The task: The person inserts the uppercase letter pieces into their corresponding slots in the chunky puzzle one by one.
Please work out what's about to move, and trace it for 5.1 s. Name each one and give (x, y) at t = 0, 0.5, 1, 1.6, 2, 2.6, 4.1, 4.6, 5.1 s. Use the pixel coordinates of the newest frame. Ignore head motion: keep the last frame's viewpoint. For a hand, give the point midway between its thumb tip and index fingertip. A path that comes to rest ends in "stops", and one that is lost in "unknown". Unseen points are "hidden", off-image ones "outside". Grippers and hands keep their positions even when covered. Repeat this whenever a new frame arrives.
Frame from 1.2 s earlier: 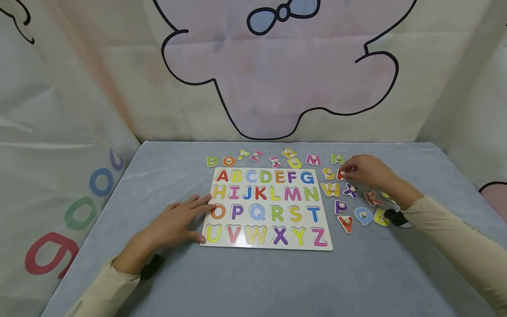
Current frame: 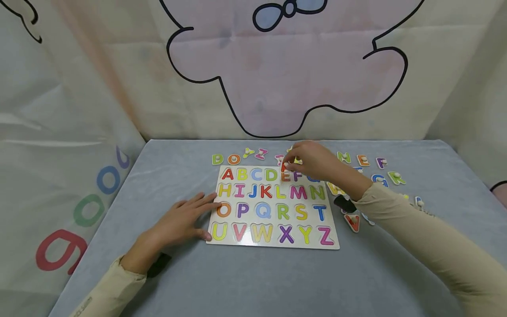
red letter A piece: (284, 166) (246, 172) (229, 172) (225, 174) (226, 174) stops
right hand: (288, 168) (251, 173) (233, 173) (228, 173) (230, 175) (229, 175) (381, 196) (396, 214) (397, 217)

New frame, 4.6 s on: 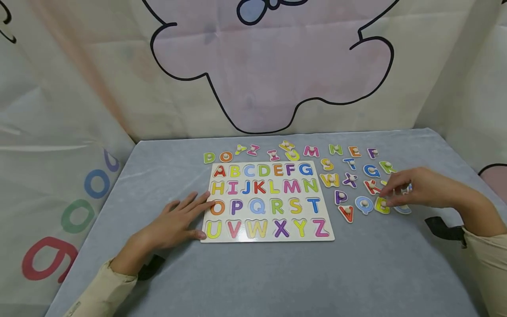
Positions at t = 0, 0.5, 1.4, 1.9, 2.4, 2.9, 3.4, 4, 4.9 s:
yellow letter B piece: (382, 205) (382, 206) (382, 205) (382, 202) (364, 189) (318, 176) (256, 169) (239, 171) (234, 171)
right hand: (390, 204) (390, 207) (389, 208) (389, 204) (371, 192) (322, 179) (260, 171) (242, 172) (237, 173)

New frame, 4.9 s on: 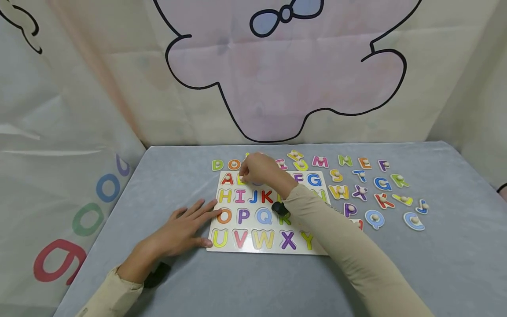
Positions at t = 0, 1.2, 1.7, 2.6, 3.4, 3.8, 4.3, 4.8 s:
light blue letter C piece: (414, 221) (414, 221) (414, 221) (414, 221) (414, 221) (414, 220) (413, 217) (396, 204)
right hand: (244, 180) (274, 181) (319, 185) (360, 181) (409, 201) (419, 222) (419, 220) (402, 208)

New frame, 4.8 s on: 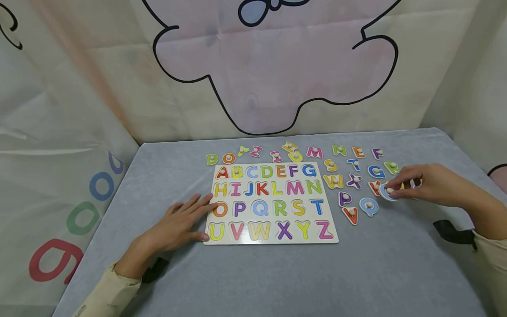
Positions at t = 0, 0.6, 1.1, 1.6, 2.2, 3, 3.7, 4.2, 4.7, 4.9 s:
light blue letter C piece: (388, 191) (347, 177) (311, 170) (285, 167) (249, 167) (250, 169) stops
right hand: (395, 195) (351, 182) (315, 172) (289, 168) (252, 167) (252, 169) (254, 173) (253, 173) (262, 164) (279, 161)

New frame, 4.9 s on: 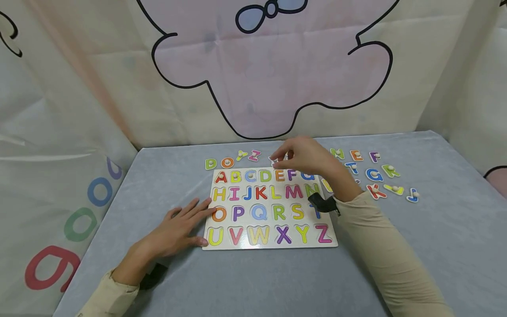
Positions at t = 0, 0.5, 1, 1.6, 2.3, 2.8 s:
right hand: (277, 164) (323, 162) (353, 164) (280, 151) (218, 161) (212, 164)

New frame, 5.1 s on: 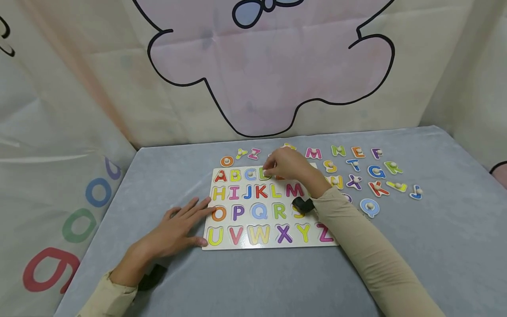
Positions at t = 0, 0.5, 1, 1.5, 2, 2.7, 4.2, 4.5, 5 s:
orange letter E piece: (358, 152) (358, 152) (358, 152) (358, 152) (358, 152) (358, 152) (342, 139) (327, 142) (313, 149)
right hand: (267, 173) (267, 175) (288, 146) (350, 123) (364, 140) (363, 151) (344, 140) (330, 142) (317, 148)

